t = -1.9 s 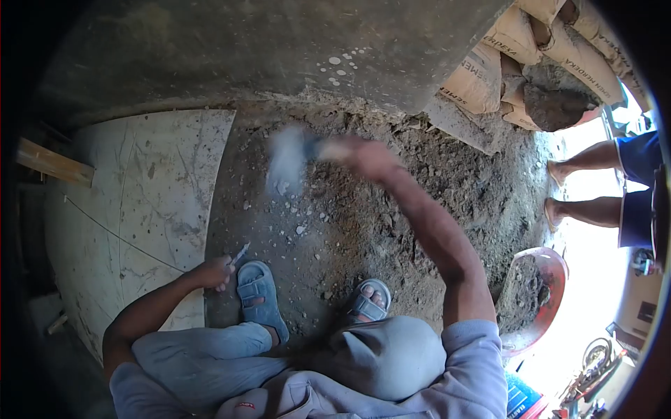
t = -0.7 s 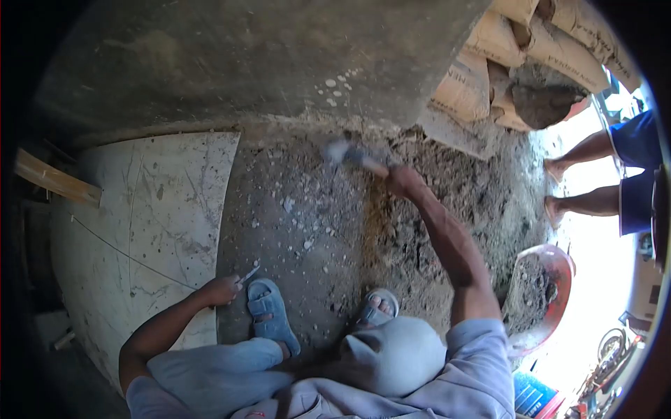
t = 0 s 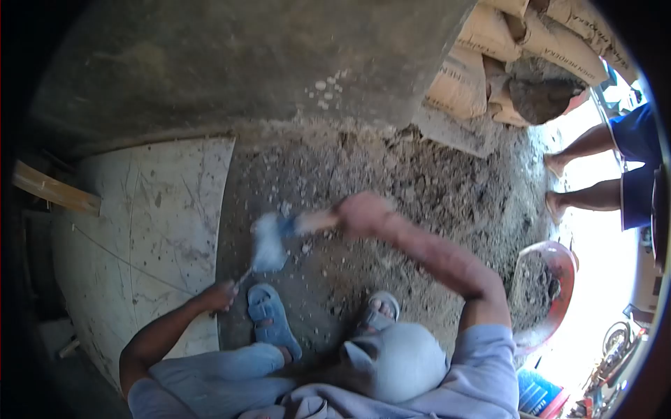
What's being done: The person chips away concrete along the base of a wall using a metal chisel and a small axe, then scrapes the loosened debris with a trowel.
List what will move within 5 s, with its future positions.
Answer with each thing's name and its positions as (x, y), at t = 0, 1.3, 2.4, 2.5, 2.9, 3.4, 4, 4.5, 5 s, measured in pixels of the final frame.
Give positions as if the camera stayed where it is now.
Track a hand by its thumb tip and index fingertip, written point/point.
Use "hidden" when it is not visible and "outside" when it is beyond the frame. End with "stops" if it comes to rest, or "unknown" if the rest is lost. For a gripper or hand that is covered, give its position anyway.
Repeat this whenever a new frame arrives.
small axe with wooden handle: (300, 224) (177, 346) (164, 338) (256, 245) (166, 304) (180, 263) (166, 284) (166, 281) (212, 232)
thin metal chisel: (237, 285) hidden hidden hidden hidden (231, 288) (224, 285) (224, 276) (223, 279)
left hand: (236, 290)/(235, 297) (227, 297)/(225, 301) (226, 291)/(225, 291) (229, 288)/(226, 288) (224, 282)/(219, 282) (230, 294)/(227, 297) (226, 290)/(222, 294) (226, 282)/(223, 283) (230, 291)/(225, 296)
right hand: (345, 227)/(344, 216) (244, 280)/(218, 267) (222, 265)/(203, 250) (302, 209)/(289, 199) (236, 247)/(215, 228) (267, 233)/(246, 205) (261, 229)/(239, 204) (255, 225)/(229, 205) (302, 228)/(283, 201)

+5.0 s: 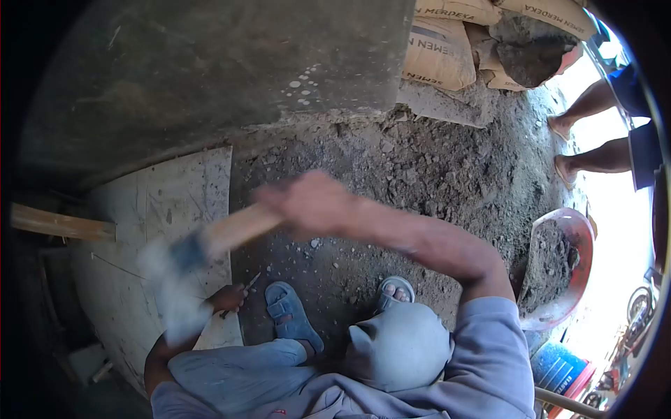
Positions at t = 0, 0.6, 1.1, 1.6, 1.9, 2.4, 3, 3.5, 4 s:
small axe with wooden handle: (210, 243) (198, 309) (190, 292) (250, 240) (365, 154) (328, 169) (364, 167) (362, 155) (339, 166)
left hand: (246, 293)/(242, 298) (242, 289)/(241, 294) (233, 286)/(238, 290) (239, 291)/(239, 295) (238, 279)/(234, 284) (241, 279)/(239, 284) (237, 286)/(236, 291) (243, 280)/(241, 285) (241, 283)/(241, 287)
right hand: (293, 227)/(272, 204) (267, 237)/(243, 221) (262, 260)/(239, 242) (320, 220)/(306, 209) (378, 184)/(370, 173) (367, 185)/(352, 176) (389, 187)/(386, 180) (376, 184)/(371, 177) (371, 179)/(363, 168)

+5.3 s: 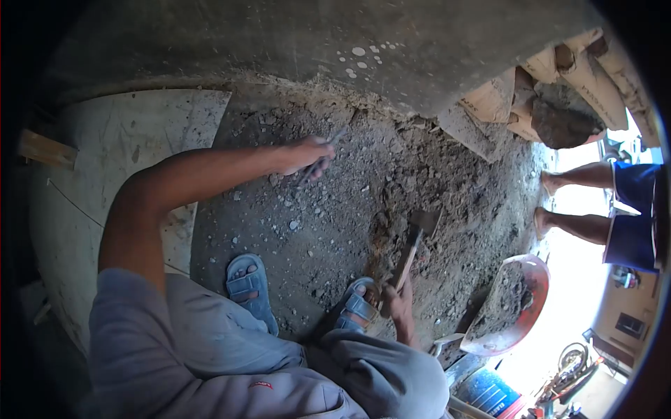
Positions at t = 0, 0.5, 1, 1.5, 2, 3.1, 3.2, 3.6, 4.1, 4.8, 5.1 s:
small axe with wooden handle: (412, 243) (403, 251) (403, 249) (388, 226) (377, 128) (332, 166) (374, 131) (401, 214) (391, 265) stops
thin metal chisel: (322, 155) (357, 132) (348, 123) (303, 163) (247, 151) (258, 155) (258, 153) (281, 151) (329, 126) (369, 222) (337, 129)
left hand: (333, 148)/(331, 158) (363, 129)/(364, 137) (354, 124)/(351, 130) (308, 160)/(306, 164) (252, 151)/(255, 155) (261, 158)/(262, 160) (263, 156)/(262, 159) (281, 152)/(281, 159) (325, 132)/(326, 124) (364, 228)/(367, 221) (344, 142)/(342, 134)
right hand: (386, 285)/(393, 273) (384, 289)/(388, 281) (386, 270)/(388, 265) (392, 238)/(397, 226) (399, 149)/(402, 149) (358, 162)/(359, 156) (394, 155)/(395, 156) (401, 241)/(408, 238) (376, 291)/(385, 283) stops

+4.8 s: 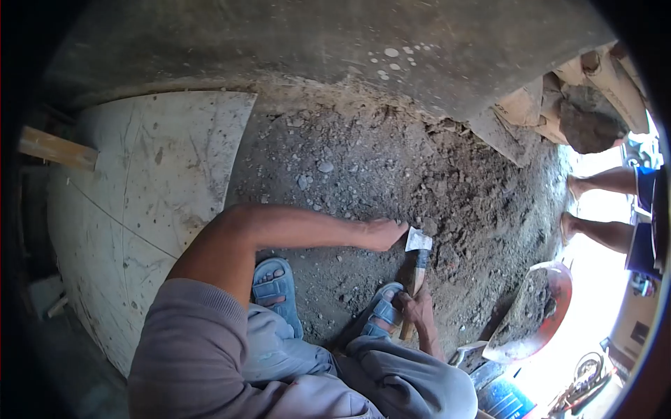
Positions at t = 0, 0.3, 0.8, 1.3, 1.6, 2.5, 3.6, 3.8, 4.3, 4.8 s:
small axe with wooden handle: (419, 269) (422, 270) (424, 271) (423, 270) (423, 271) (443, 328) (416, 350) stops
thin metal chisel: (399, 227) (368, 132) (416, 156) (414, 158) (396, 153) (359, 252) (329, 296) stops
pointed metal trowel: (467, 349) (467, 349) (467, 349) (467, 349) (467, 349) (467, 349) (467, 349) (438, 350) (392, 301) (308, 208)
left hand: (394, 234)/(398, 227) (374, 145)/(372, 137) (410, 166)/(409, 157) (405, 169)/(410, 157) (387, 164)/(391, 150) (352, 258)/(348, 258) (367, 294)/(367, 289) (355, 277)/(354, 273) (351, 273)/(351, 268) (329, 250)/(335, 241)
right hand: (405, 296)/(415, 284) (404, 293)/(418, 288) (406, 294)/(419, 289) (406, 296)/(419, 288) (407, 296)/(420, 285) (418, 335)/(433, 331) (453, 332)/(448, 335) (436, 370)/(440, 370) (441, 374)/(446, 373) (323, 260)/(327, 236)

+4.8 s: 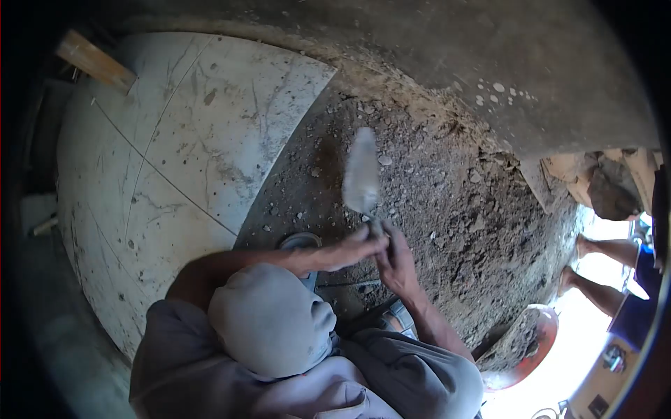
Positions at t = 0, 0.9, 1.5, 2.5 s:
pointed metal trowel: (365, 194) (388, 173) (336, 181) (358, 220)
left hand: (384, 239)/(386, 232) (389, 211)/(380, 199) (348, 219)/(337, 210) (343, 261)/(353, 244)
right hand: (377, 247)/(385, 225) (411, 277)/(411, 268) (407, 263)/(405, 257) (363, 247)/(360, 241)

